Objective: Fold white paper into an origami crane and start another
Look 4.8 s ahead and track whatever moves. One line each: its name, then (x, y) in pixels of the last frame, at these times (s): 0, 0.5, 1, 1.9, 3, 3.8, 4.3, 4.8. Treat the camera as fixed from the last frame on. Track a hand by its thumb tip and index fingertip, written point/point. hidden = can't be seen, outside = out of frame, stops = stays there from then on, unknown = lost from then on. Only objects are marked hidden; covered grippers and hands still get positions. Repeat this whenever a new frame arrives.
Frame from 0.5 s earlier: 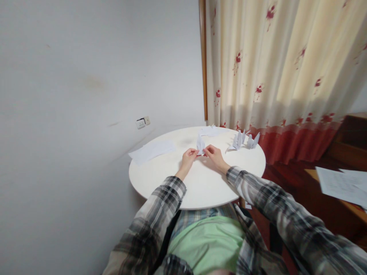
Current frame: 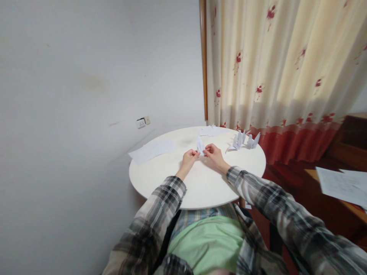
right hand: (204, 151)/(206, 150) (203, 153)/(206, 148) (203, 153)/(204, 152) (202, 153)/(205, 148) (204, 154)/(205, 147) (201, 156)/(203, 154) (201, 158)/(203, 156) (203, 152)/(203, 153)

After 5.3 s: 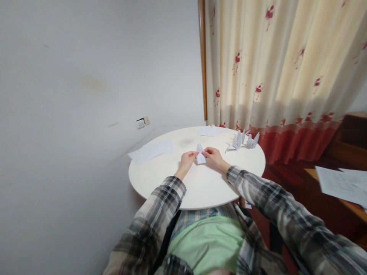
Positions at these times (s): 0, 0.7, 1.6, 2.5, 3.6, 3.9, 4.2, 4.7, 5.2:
white origami paper crane: (200, 155) (199, 150) (202, 152) (203, 153) (202, 146) (202, 148) (201, 148) (203, 151) (201, 149)
right hand: (202, 153)/(204, 155) (202, 152)/(202, 153) (203, 150)/(203, 154) (207, 146)/(208, 149) (201, 154)/(206, 156) (201, 154)/(206, 156) (201, 155)/(205, 156) (204, 153)/(206, 154) (202, 152)/(205, 155)

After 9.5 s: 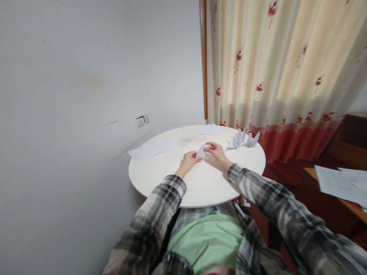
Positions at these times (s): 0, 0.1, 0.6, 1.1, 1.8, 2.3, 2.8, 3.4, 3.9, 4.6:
right hand: (205, 149)/(205, 145) (204, 150)/(204, 147) (203, 151)/(202, 151) (206, 147)/(205, 148) (205, 147)/(203, 150) (202, 152)/(201, 153) stops

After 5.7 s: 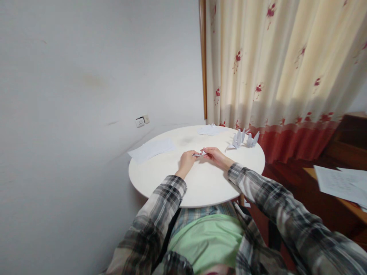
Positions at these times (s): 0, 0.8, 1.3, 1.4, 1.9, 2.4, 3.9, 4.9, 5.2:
left hand: (196, 157)/(199, 154) (198, 157)/(201, 154) (204, 154)/(203, 157) (205, 154)/(204, 158) (206, 155)/(203, 159) stops

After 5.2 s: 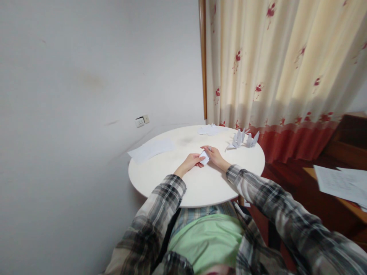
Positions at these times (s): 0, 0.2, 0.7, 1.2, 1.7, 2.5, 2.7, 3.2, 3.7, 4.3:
white origami paper crane: (205, 157) (205, 157) (205, 156) (205, 156) (203, 154) (203, 153) stops
left hand: (207, 158)/(205, 161) (207, 158)/(205, 161) (207, 158)/(204, 161) (207, 158)/(204, 162) (203, 155)/(202, 157) (200, 157)/(198, 156) (201, 158)/(199, 157) (201, 155)/(199, 153) (198, 153)/(197, 152) (197, 152)/(196, 152)
right hand: (204, 148)/(201, 149) (206, 146)/(203, 148) (207, 145)/(204, 146) (209, 144)/(205, 145) (204, 149)/(204, 153) (201, 151)/(204, 156) (202, 150)/(205, 155) (203, 152)/(204, 151) (203, 152)/(204, 152) (205, 147)/(204, 148)

